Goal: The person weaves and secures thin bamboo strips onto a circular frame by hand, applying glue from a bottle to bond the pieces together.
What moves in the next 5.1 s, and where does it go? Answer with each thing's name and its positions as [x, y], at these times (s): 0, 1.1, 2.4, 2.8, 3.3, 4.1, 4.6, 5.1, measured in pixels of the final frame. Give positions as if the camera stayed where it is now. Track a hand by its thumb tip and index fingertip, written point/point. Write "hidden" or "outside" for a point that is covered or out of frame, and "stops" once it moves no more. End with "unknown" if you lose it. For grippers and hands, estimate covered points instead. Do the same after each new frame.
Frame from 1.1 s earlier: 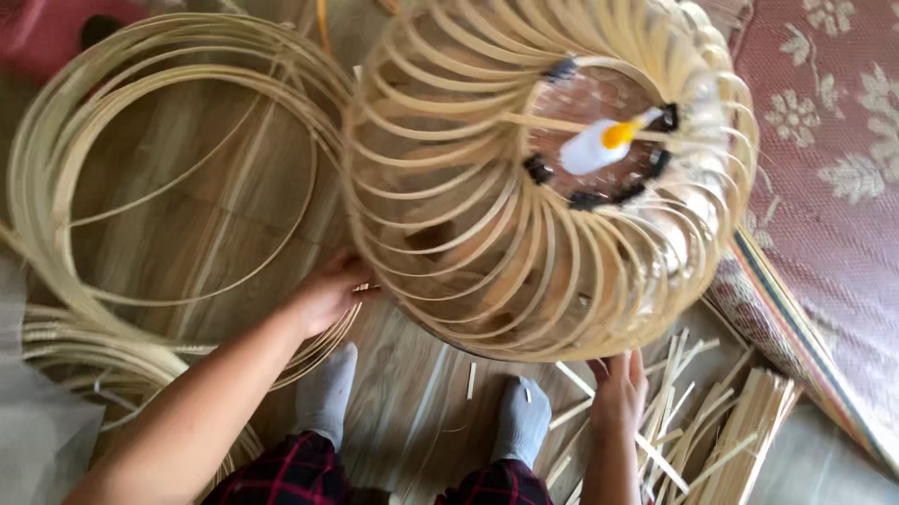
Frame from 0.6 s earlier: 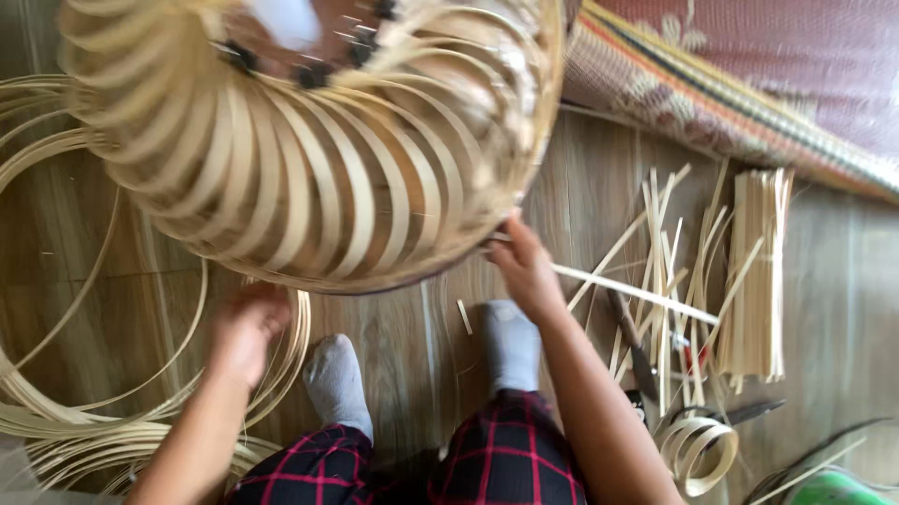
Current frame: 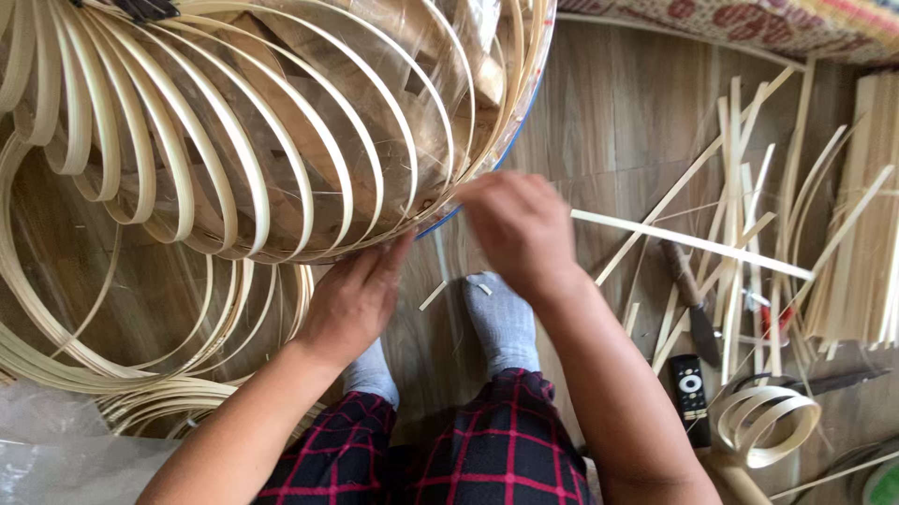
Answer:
round woven bamboo frame: [274, 98] [297, 143] [294, 159] [297, 157] [295, 148] [311, 149] [302, 159] [301, 159]
wooden-handled knife: [691, 299] [691, 299] [691, 299] [691, 299] [691, 299] [718, 307] [533, 294] [558, 286]
right hand: [470, 197]/[462, 194] [472, 208]/[464, 195] [448, 224]/[444, 209] [438, 212]/[440, 202] [556, 229]/[556, 216] [764, 341]/[802, 291] [522, 306]/[566, 254] [578, 300]/[607, 255]

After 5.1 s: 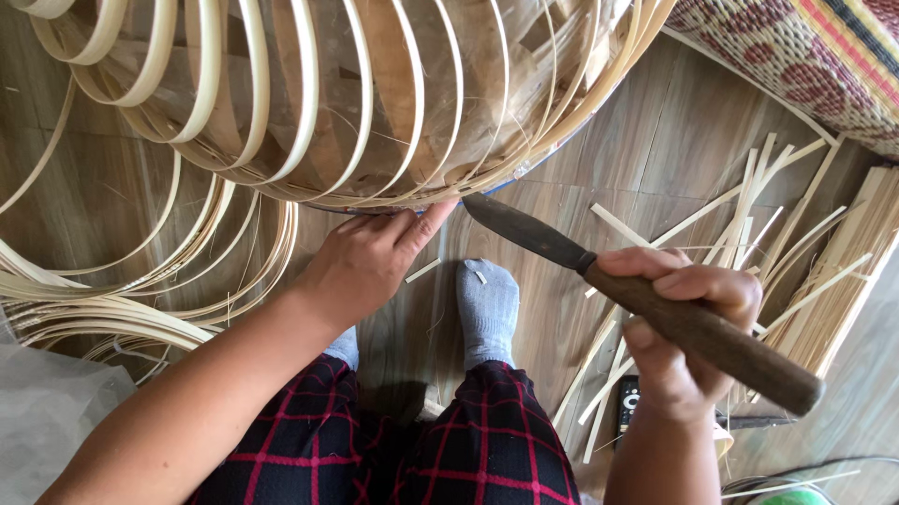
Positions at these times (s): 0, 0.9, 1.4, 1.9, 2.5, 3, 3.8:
round woven bamboo frame: [344, 81] [342, 63] [346, 30] [320, 11] outside outside outside
wooden-handled knife: [639, 300] [616, 269] [616, 269] [616, 269] [616, 269] [616, 269] hidden
left hand: [399, 240]/[445, 190] [399, 233]/[445, 200] [398, 234]/[447, 193] [408, 247]/[456, 203] [410, 227]/[458, 175] [408, 220]/[459, 173] [425, 251]/[460, 201]
right hand: [640, 317]/[678, 280] [491, 220]/[490, 200] [498, 187]/[507, 170] [524, 171]/[531, 163] [510, 171]/[512, 159] [560, 136]/[572, 115] outside

